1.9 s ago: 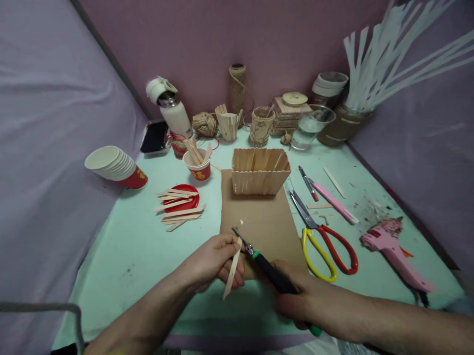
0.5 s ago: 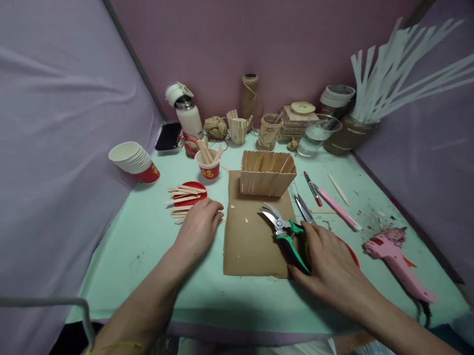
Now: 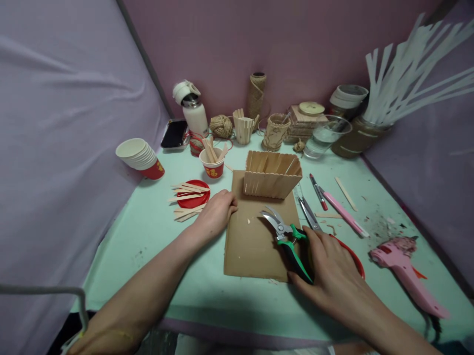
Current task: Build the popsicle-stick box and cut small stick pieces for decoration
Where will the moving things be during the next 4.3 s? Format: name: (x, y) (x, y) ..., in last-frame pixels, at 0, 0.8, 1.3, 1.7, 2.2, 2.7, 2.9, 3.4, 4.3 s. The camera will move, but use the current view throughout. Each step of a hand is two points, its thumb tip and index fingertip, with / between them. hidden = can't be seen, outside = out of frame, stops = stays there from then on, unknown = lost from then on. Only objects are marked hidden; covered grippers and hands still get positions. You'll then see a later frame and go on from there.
small cut stick piece: (236, 206) (243, 220) (249, 233) (251, 221) (240, 208) (243, 215) (245, 215) stops
left hand: (234, 206)/(236, 209) (241, 219)/(244, 221) (252, 231)/(245, 226) (254, 226)/(250, 219) (242, 210)/(239, 208) (245, 212)/(242, 211) (248, 213)/(245, 213) (247, 215)/(244, 214) (252, 214)/(245, 214)
right hand: (296, 264)/(299, 229) (289, 262)/(295, 226) (271, 244)/(265, 233) (259, 218)/(257, 226) (251, 217)/(251, 220) (252, 211)/(253, 218) (251, 212)/(252, 219) (253, 222)/(245, 221) (254, 218)/(251, 220)

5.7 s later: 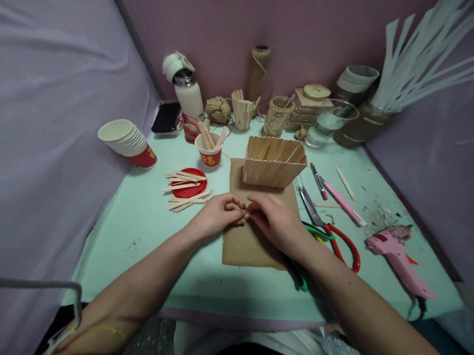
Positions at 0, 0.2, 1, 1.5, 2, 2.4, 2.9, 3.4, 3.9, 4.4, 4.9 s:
small cut stick piece: (246, 212) (247, 214) (250, 210) (251, 210) (251, 208) (252, 207) (252, 205) (250, 205) (249, 206) (250, 200) (250, 200)
small cut stick piece: (247, 215) (248, 215) (251, 211) (251, 211) (252, 208) (252, 207) (252, 205) hidden hidden hidden hidden
left hand: (249, 213)/(245, 208) (251, 212)/(245, 208) (250, 209)/(250, 211) (254, 210)/(251, 211) (253, 210)/(249, 209) (254, 210)/(250, 208) (254, 206)/(250, 205) (256, 203)/(239, 196) (251, 206)/(247, 205) (251, 200)/(252, 200) (205, 185)/(208, 184)
right hand: (252, 212)/(243, 202) (251, 213)/(245, 204) (255, 206)/(256, 198) (256, 207)/(257, 198) (256, 207)/(258, 199) (257, 206)/(257, 199) (258, 204)/(256, 198) (262, 201)/(258, 194) (260, 201)/(256, 202) (282, 208)/(275, 206) (277, 262)/(298, 214)

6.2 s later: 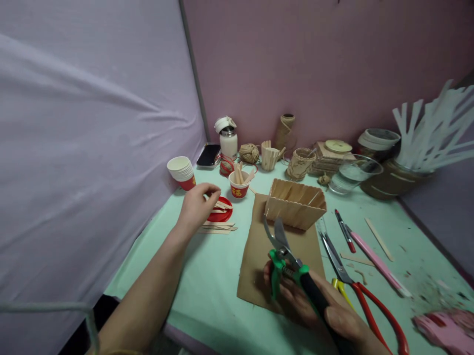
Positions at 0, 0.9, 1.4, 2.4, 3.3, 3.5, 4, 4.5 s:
green-handled pruning shears: (289, 268) (292, 265) (338, 267) (303, 300) (299, 300) stops
popsicle stick: hidden (236, 172) (243, 173) (270, 280) (270, 285) (270, 285) (269, 287) (267, 282)
left hand: (218, 193)/(220, 193) (235, 169)/(234, 171) (238, 158)/(233, 156) (283, 261)/(276, 257) (282, 268)/(277, 265) (282, 270)/(278, 267) (283, 271)/(279, 268) (290, 292)/(286, 266)
right hand: (334, 310)/(275, 262) (330, 309)/(278, 259) (379, 317)/(306, 256) (318, 345)/(292, 282) (311, 350)/(286, 278) (309, 346)/(286, 278) (311, 346)/(283, 279) (304, 345)/(279, 275)

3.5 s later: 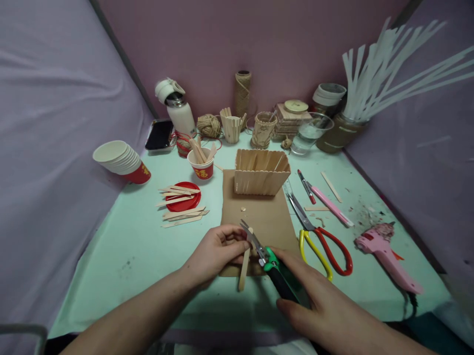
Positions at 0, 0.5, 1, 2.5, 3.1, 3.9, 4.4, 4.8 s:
popsicle stick: (246, 260) (245, 262) (242, 259) (237, 257) (239, 255) (239, 256) stops
left hand: (255, 243)/(251, 239) (256, 244)/(253, 241) (264, 263)/(259, 236) (252, 232)/(253, 243) (251, 236)/(250, 239) (252, 237)/(250, 244) stops
right hand: (285, 301)/(260, 248) (286, 301)/(257, 251) (281, 302)/(253, 247) (283, 302)/(259, 247) (283, 310)/(257, 248) (285, 308)/(253, 255) (276, 295)/(255, 268) (279, 306)/(254, 270)

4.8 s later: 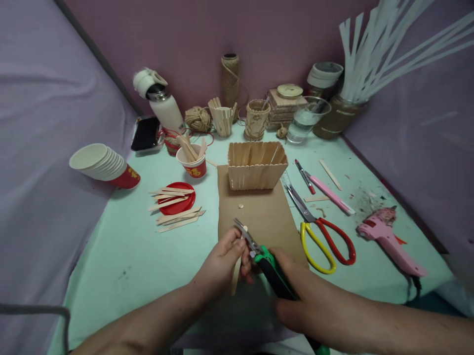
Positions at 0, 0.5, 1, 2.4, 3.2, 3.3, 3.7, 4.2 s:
green-handled pruning shears: (267, 261) (267, 262) (267, 263) hidden (376, 248) (371, 248) (364, 248) (321, 249)
popsicle stick: (238, 261) (241, 263) (241, 264) (238, 260) (292, 190) (292, 189) (291, 191) (235, 209)
left hand: (254, 237)/(248, 245) (253, 238)/(249, 246) (253, 239)/(249, 247) (252, 237)/(247, 242) (293, 195)/(287, 198) (292, 194)/(287, 197) (291, 198)/(290, 204) (246, 213)/(243, 216)

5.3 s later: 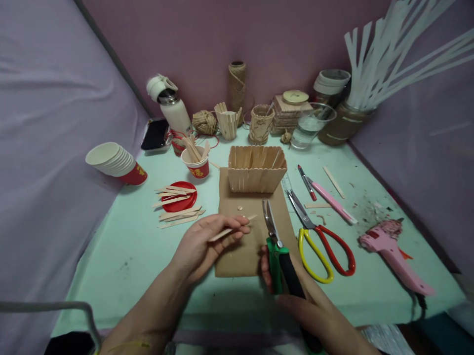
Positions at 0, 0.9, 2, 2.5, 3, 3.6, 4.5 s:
green-handled pruning shears: (277, 254) (273, 269) (268, 264) (266, 262) (263, 260) (263, 261) (271, 267)
popsicle stick: (230, 230) (243, 251) (242, 257) (238, 256) (236, 260) (235, 260) (221, 252)
left hand: (223, 214)/(235, 226) (248, 233)/(246, 235) (250, 242)/(249, 246) (248, 239)/(246, 246) (249, 239)/(243, 247) (249, 237)/(242, 245) (237, 236)/(237, 235)
right hand: (276, 295)/(263, 250) (281, 320)/(259, 263) (285, 312)/(258, 267) (282, 306)/(254, 267) (280, 298)/(259, 274) (273, 295)/(259, 277) (291, 314)/(270, 286)

